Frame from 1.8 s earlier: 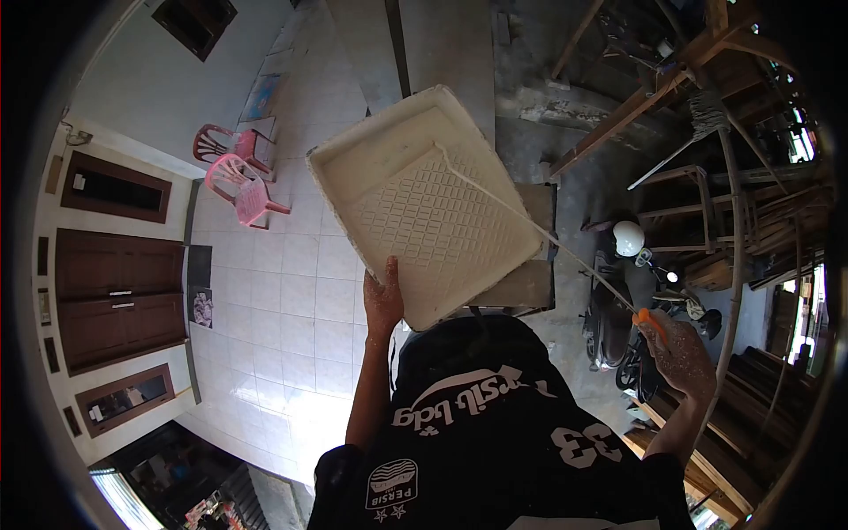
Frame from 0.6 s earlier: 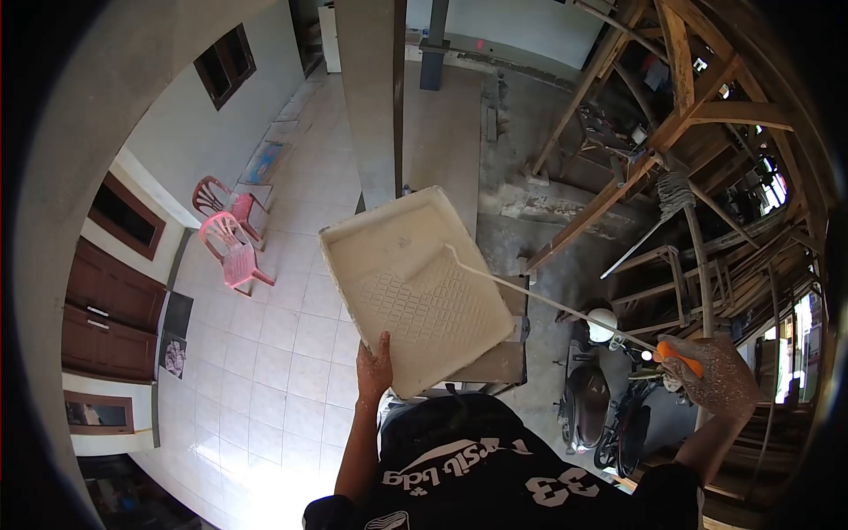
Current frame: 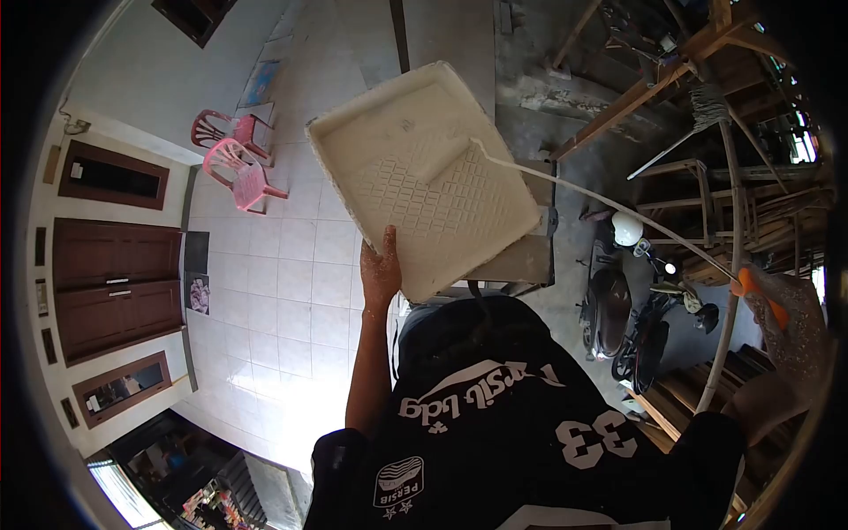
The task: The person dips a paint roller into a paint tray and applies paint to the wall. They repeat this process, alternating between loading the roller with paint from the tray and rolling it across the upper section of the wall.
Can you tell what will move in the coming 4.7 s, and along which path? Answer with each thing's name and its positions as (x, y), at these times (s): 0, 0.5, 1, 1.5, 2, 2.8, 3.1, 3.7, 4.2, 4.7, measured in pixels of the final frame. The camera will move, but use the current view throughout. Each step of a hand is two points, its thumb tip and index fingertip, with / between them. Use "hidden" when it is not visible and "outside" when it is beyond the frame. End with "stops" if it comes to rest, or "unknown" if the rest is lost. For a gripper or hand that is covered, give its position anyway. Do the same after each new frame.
cream paint tray: (424, 179) (423, 178) (426, 173) (427, 171) (430, 171) (425, 161) (424, 164) (425, 162) (426, 163) (426, 170)
long paint roller with orange handle: (610, 203) (600, 205) (555, 183) outside hidden hidden hidden hidden hidden hidden
right hand: (738, 287)/(745, 258) (738, 295)/(743, 272) (688, 297)/(687, 297) (565, 246)/(552, 243) outside outside unknown

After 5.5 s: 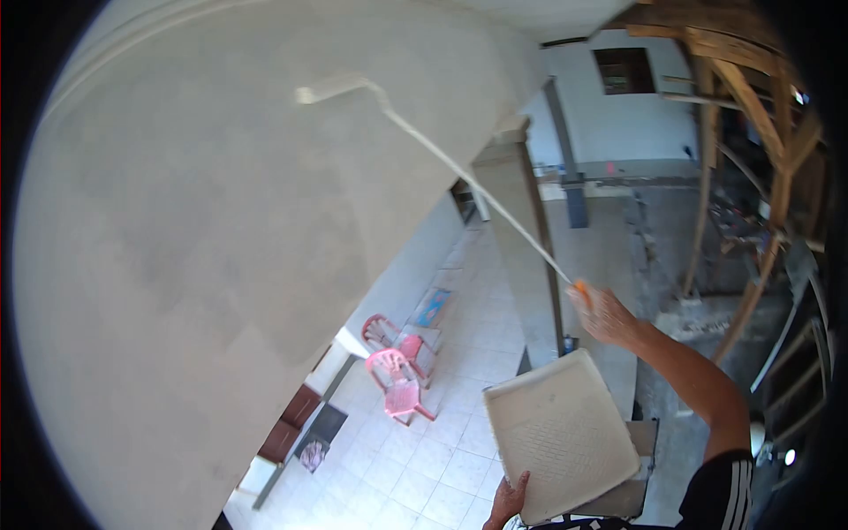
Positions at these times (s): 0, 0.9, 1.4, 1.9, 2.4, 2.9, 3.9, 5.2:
long paint roller with orange handle: (461, 174) (474, 202) (475, 188) (485, 206) (483, 270) (479, 329) (474, 298) (483, 379)
right hand: (575, 312)/(572, 295) (595, 334)/(587, 324) (592, 332)/(582, 313) (596, 364)/(593, 340) (600, 416)/(597, 400) (571, 452)/(573, 446) (559, 457)/(560, 452) (569, 517)/(577, 519)

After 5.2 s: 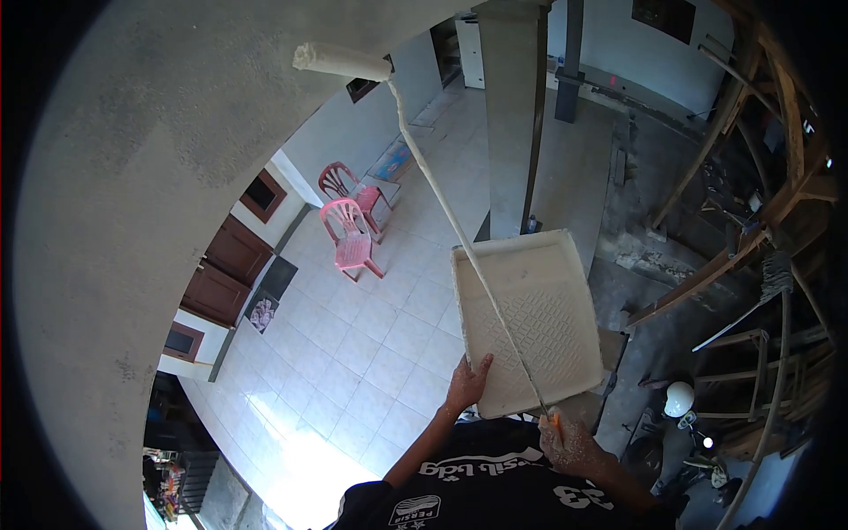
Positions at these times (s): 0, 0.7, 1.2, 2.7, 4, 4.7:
long paint roller with orange handle: (461, 235) (475, 247) (468, 266) (436, 314) (450, 306) (531, 242)
right hand: (539, 427)/(544, 431) (563, 463)/(564, 460) (563, 476)/(567, 480) (575, 495)/(583, 509) (562, 498)/(563, 505) (603, 415)/(591, 443)

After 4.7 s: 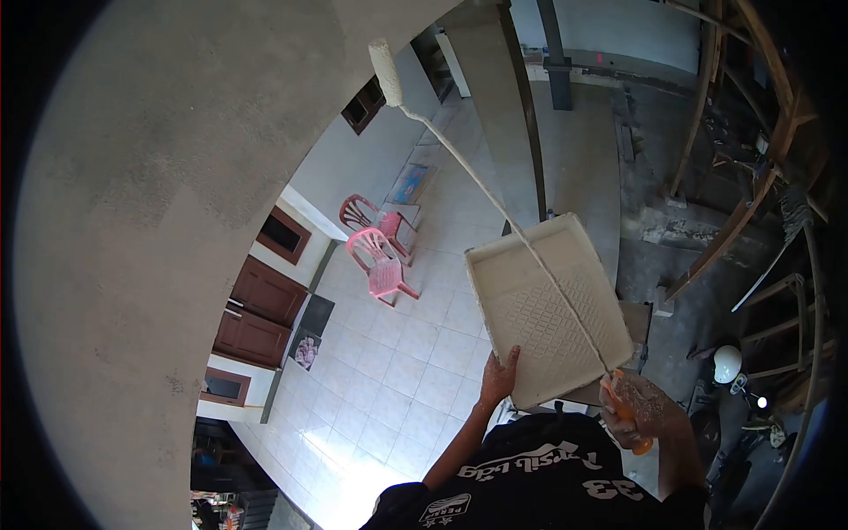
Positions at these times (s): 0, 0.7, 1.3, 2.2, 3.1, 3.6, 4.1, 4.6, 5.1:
long paint roller with orange handle: (514, 225) (510, 199) (489, 232) (488, 169) (480, 84) (466, 171) (470, 224) (469, 46) (476, 127)
right hand: (617, 379)/(612, 412) (597, 337)/(579, 371) (592, 410)/(589, 423) (564, 338)/(559, 302) (553, 297)/(550, 238) (567, 359)/(558, 324) (558, 409)/(558, 377) (534, 176)/(543, 179) (570, 321)/(558, 274)

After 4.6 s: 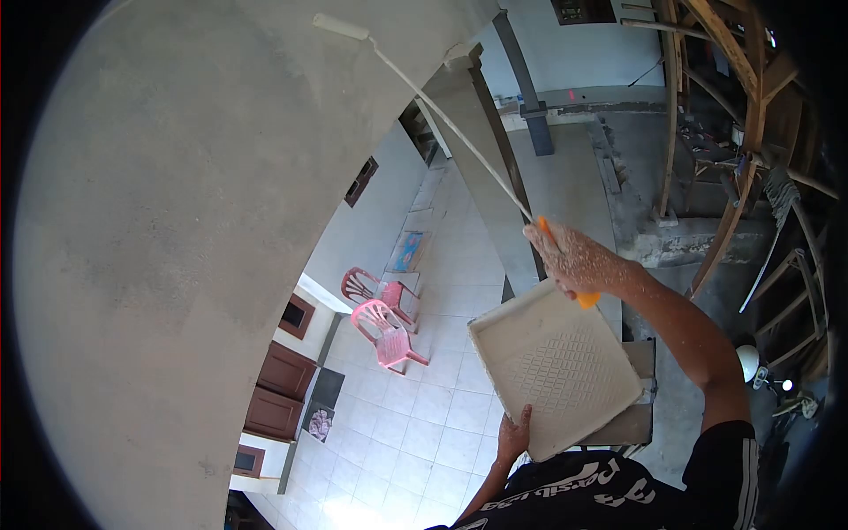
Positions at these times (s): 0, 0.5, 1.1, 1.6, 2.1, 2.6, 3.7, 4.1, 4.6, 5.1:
long paint roller with orange handle: (456, 131) (470, 205) (457, 223) (442, 157) (444, 126) (468, 192) (454, 182) (422, 36) (436, 19) (443, 21)
right hand: (529, 250)/(537, 248) (578, 371)/(561, 331) (564, 397)/(570, 353) (549, 324)/(530, 284) (541, 312)/(539, 275) (569, 347)/(571, 358) (574, 346)/(565, 334) (536, 143)/(534, 159) (548, 150)/(547, 154) (580, 142)/(591, 172)

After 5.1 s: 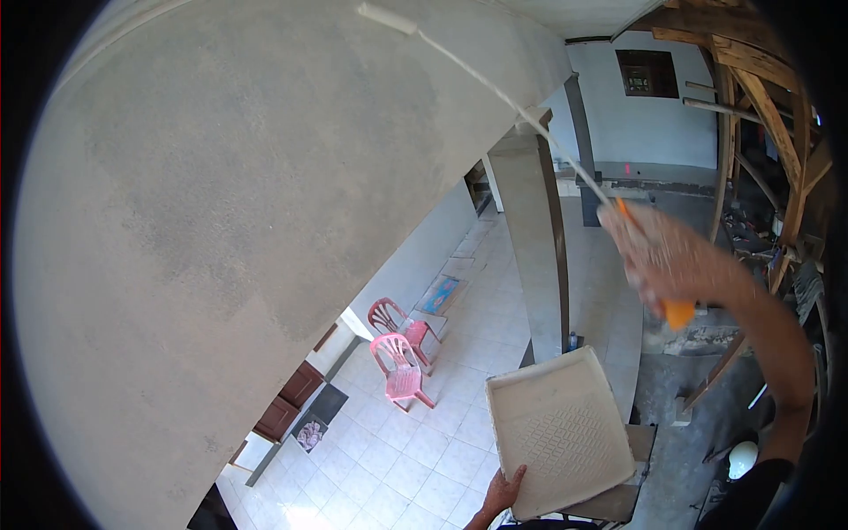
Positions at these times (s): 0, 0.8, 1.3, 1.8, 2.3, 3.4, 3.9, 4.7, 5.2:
long paint roller with orange handle: (526, 117) (522, 179) (530, 183) (536, 175) (548, 95) (650, 458) (630, 462) (653, 471) (653, 478)
right hand: (621, 262)/(626, 286) (630, 368)/(639, 358) (641, 369)/(644, 360) (641, 389)/(622, 344) (608, 190)/(630, 251) outside (666, 519)/(672, 523) outside/(711, 524) outside/(712, 528)

